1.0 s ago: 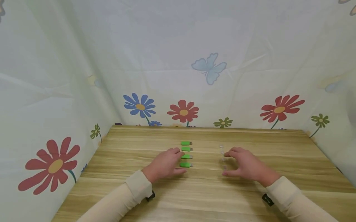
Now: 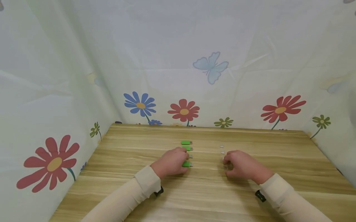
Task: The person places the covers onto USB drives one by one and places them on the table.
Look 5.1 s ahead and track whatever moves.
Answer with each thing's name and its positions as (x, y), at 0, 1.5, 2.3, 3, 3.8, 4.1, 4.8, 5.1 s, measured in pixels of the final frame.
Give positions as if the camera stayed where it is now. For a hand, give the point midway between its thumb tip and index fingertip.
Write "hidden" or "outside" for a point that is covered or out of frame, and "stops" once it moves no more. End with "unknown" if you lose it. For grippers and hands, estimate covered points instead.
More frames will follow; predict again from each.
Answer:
green USB drive: (187, 164) (188, 165) (188, 165) (187, 161) (191, 160) (192, 161) stops
clear plastic USB cap: (226, 167) (226, 168) (226, 167) (228, 161) (218, 162) (215, 162) (207, 161) (205, 161)
left hand: (189, 164) (187, 166) (188, 165) (190, 162) (194, 162) (195, 162) stops
right hand: (226, 168) (228, 168) (230, 166) (230, 163) (219, 162) (216, 163) (208, 162) (206, 162)

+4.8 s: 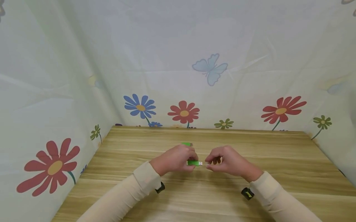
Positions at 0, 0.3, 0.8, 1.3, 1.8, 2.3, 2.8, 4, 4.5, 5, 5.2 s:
green USB drive: (194, 163) (195, 163) (195, 163) (195, 163) (195, 164) (197, 163) (198, 163) (202, 167) stops

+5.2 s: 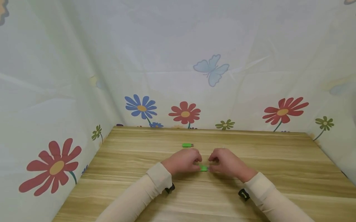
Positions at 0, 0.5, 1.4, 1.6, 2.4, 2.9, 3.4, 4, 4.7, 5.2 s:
green USB drive: hidden (188, 158) (188, 159) (188, 159) (189, 159) (187, 158) (189, 158) (191, 157) (196, 159) (197, 159)
clear plastic USB cap: hidden hidden (225, 160) (226, 160) (225, 160) (226, 160) (223, 159) (217, 158) (211, 159) (207, 160)
left hand: (202, 165) (193, 156) (188, 159) (188, 159) (188, 158) (187, 159) (192, 159) (195, 158) (200, 159) (201, 161)
right hand: (211, 163) (222, 156) (227, 161) (227, 161) (228, 161) (229, 160) (224, 158) (218, 159) (213, 160) (209, 161)

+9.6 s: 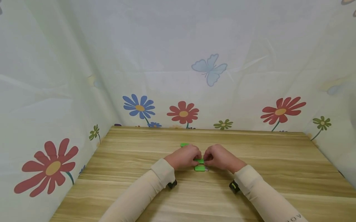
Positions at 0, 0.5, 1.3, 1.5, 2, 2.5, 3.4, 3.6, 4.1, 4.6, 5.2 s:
left hand: (201, 161) (201, 162) (198, 157) (198, 151) (194, 147) (192, 149) (188, 153) stops
right hand: (206, 161) (206, 161) (208, 158) (210, 154) (216, 151) (221, 152) (225, 153) stops

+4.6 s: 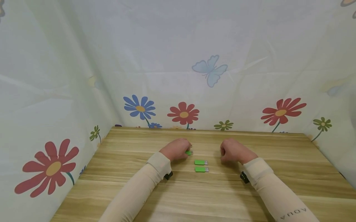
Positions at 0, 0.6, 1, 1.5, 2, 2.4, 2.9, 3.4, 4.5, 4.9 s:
green USB drive: (189, 153) (188, 154) (187, 154) (187, 154) (189, 155) (191, 157) (194, 159) (197, 161) stops
clear plastic USB cap: (222, 155) (222, 155) (221, 156) (222, 155) (220, 156) (215, 156) (210, 160) (207, 162) stops
left hand: (189, 154) (187, 154) (187, 154) (190, 155) (193, 155) (195, 157) (197, 160) (200, 162) stops
right hand: (225, 156) (226, 156) (224, 157) (223, 156) (220, 156) (216, 157) (212, 160) (209, 162) stops

